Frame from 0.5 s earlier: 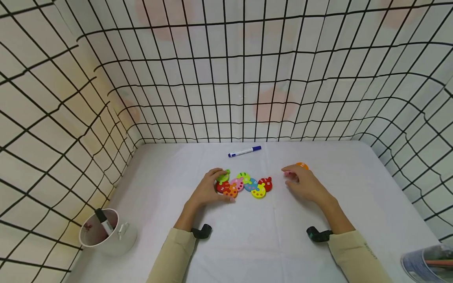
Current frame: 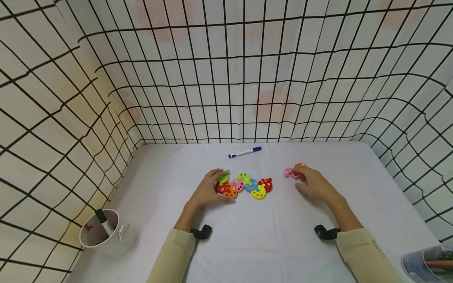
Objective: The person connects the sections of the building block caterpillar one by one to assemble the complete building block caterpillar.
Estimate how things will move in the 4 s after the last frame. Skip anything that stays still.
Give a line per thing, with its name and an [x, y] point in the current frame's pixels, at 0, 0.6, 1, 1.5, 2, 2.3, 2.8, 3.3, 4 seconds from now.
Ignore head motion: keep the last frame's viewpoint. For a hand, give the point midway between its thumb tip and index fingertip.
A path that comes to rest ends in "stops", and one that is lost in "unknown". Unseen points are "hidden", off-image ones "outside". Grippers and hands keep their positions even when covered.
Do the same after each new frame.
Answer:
pink caterpillar block: [291, 173] [290, 179] [291, 179] [288, 177] [280, 174] [274, 176] [272, 179] stops
right hand: [297, 177] [292, 181] [292, 181] [291, 180] [282, 177] [277, 177] [274, 180] [276, 179] [303, 170]

